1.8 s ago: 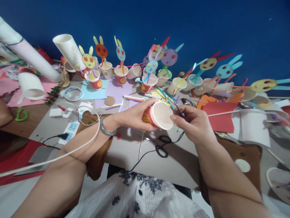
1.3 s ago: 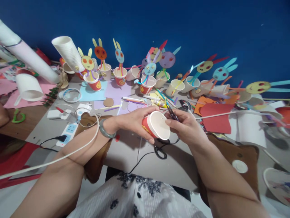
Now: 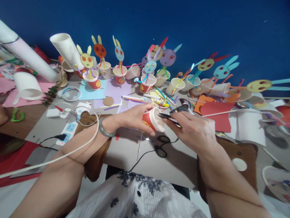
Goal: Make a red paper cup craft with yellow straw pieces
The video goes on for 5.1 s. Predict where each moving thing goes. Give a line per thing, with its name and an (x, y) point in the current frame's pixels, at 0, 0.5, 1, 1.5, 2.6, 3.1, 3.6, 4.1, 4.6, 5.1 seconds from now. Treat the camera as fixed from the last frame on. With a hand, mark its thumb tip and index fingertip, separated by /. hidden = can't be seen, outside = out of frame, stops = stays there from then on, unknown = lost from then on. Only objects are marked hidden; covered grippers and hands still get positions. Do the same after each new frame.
red paper cup: (153, 120) (152, 121) (152, 122) (155, 120) (154, 119) (155, 122) (155, 122) (155, 122) (153, 123) (150, 129)
small black thread snips: (170, 119) (167, 120) (168, 120) (169, 118) (171, 119) (172, 122) (172, 122) (172, 121) (175, 121) (171, 128)
left hand: (158, 138)/(156, 116) (155, 138)/(154, 117) (155, 139)/(153, 118) (159, 140)/(156, 115) (159, 139)/(156, 114) (159, 141)/(158, 115) (159, 141)/(158, 116) (157, 141)/(158, 117) (158, 139)/(157, 119) (151, 146)/(154, 126)
right hand: (164, 119)/(174, 122) (164, 119)/(173, 124) (164, 120)/(173, 125) (166, 118)/(175, 124) (166, 118)/(178, 122) (166, 120)/(178, 125) (167, 120)/(177, 125) (166, 120)/(175, 124) (170, 121)/(179, 123) (168, 129)/(176, 131)

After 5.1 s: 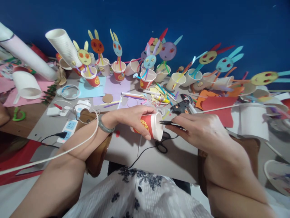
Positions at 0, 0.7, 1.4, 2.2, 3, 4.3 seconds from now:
red paper cup: (150, 125) (148, 130) (149, 130) (149, 127) (149, 127) (159, 112)
small black thread snips: (171, 124) (169, 129) (169, 128) (168, 125) (169, 124) (184, 109)
left hand: (150, 142)/(154, 122) (144, 146)/(154, 128) (145, 146)/(152, 127) (147, 144)/(153, 125) (148, 143)/(151, 123) (158, 123)/(164, 102)
right hand: (168, 125)/(177, 127) (166, 129)/(176, 131) (167, 127)/(176, 131) (166, 128)/(176, 132) (165, 125)/(173, 125) (182, 105)/(181, 108)

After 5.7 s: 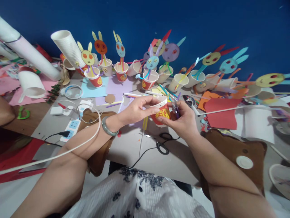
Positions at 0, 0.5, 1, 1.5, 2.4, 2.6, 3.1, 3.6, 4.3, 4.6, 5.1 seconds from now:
red paper cup: (159, 111) (159, 112) (163, 109) (161, 108) (147, 121) (146, 124) (144, 125) (143, 127) (143, 128) (143, 128) (146, 125)
small black thread snips: (175, 108) (174, 108) (174, 109) (175, 108) (176, 119) (175, 123) (171, 125) (168, 126) (169, 129) (169, 129) (172, 124)
left hand: (163, 110)/(162, 107) (163, 111)/(158, 109) (161, 112)/(156, 113) (160, 99)/(147, 109) (153, 111)/(150, 112) (153, 115)/(153, 116) (150, 119)/(150, 120) (149, 122)/(149, 123) (150, 125)/(151, 126) (150, 125)/(151, 127) (150, 120)/(153, 121)
right hand: (156, 116)/(169, 110) (155, 116)/(170, 112) (158, 115)/(169, 108) (159, 114)/(170, 108) (166, 124)/(171, 117) (168, 128)/(168, 120) (165, 127)/(170, 125) (163, 128)/(172, 128) (165, 129)/(175, 132) (167, 129)/(177, 134) (166, 126)/(172, 128)

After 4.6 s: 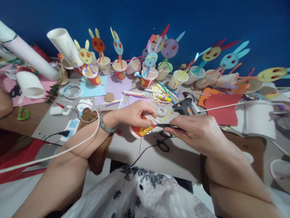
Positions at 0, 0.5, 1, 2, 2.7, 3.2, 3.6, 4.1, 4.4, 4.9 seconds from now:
red paper cup: (143, 126) (145, 123) (146, 121) (160, 109) (161, 107) (161, 112) (163, 113) (164, 114) stops
small black thread snips: (169, 126) (172, 121) (171, 119) (177, 110) (176, 110) (176, 113) stops
left hand: (149, 122)/(151, 125) (149, 118)/(152, 119) (152, 115)/(153, 117) (160, 103)/(156, 102) (162, 105)/(158, 104) (163, 108)/(159, 107) stops
right hand: (166, 126)/(177, 131) (166, 123)/(172, 125) (165, 121)/(173, 124) (167, 110)/(172, 110) (166, 112)/(173, 108) (167, 114)/(176, 113) (168, 114)/(175, 115) (169, 112)/(176, 114) stops

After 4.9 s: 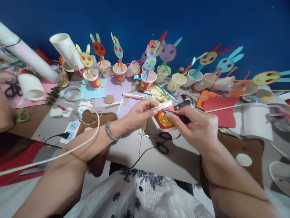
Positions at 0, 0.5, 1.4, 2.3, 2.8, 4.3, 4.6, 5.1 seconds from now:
red paper cup: (164, 117) (164, 115) (161, 110) (161, 106) (162, 107) (154, 125) (153, 128) (151, 132)
small black thread snips: (176, 114) (176, 113) (174, 113) (172, 113) (172, 114) (171, 115) (170, 118) (169, 122)
left hand: (163, 109)/(158, 110) (164, 108)/(157, 110) (161, 105)/(155, 107) (160, 109)/(153, 111) (161, 109)/(153, 111) (159, 113)/(154, 115) (158, 118)/(155, 119) (157, 121)/(152, 122)
right hand: (168, 113)/(175, 118) (168, 111)/(175, 117) (166, 112)/(172, 115) (163, 113)/(171, 118) (164, 112)/(172, 117) (165, 118)/(173, 117) (164, 122)/(174, 121) (164, 124)/(176, 126)

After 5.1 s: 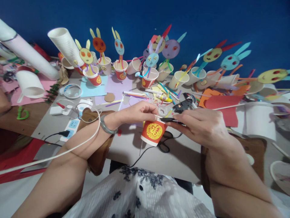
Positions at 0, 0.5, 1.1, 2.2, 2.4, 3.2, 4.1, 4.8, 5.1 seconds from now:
red paper cup: (153, 131) (154, 130) (157, 121) (167, 101) (167, 100) (171, 99) (165, 99) (168, 100) (168, 102)
small black thread snips: (171, 121) (171, 120) (180, 116) (174, 111) (173, 111) (176, 114) (178, 114) (177, 110) (180, 110)
left hand: (159, 120)/(154, 121) (160, 119)/(155, 119) (167, 109)/(158, 111) (161, 107)/(152, 108) (164, 106)/(152, 109) (167, 109)/(152, 111) (167, 111)/(157, 113) (161, 106)/(152, 105) (160, 100)/(155, 103)
right hand: (166, 123)/(178, 125) (167, 122)/(180, 125) (170, 119)/(177, 116) (164, 112)/(174, 112) (163, 113)/(173, 111) (164, 115)/(174, 112) (167, 115)/(176, 112) (167, 111)/(174, 107) (169, 112)/(174, 107)

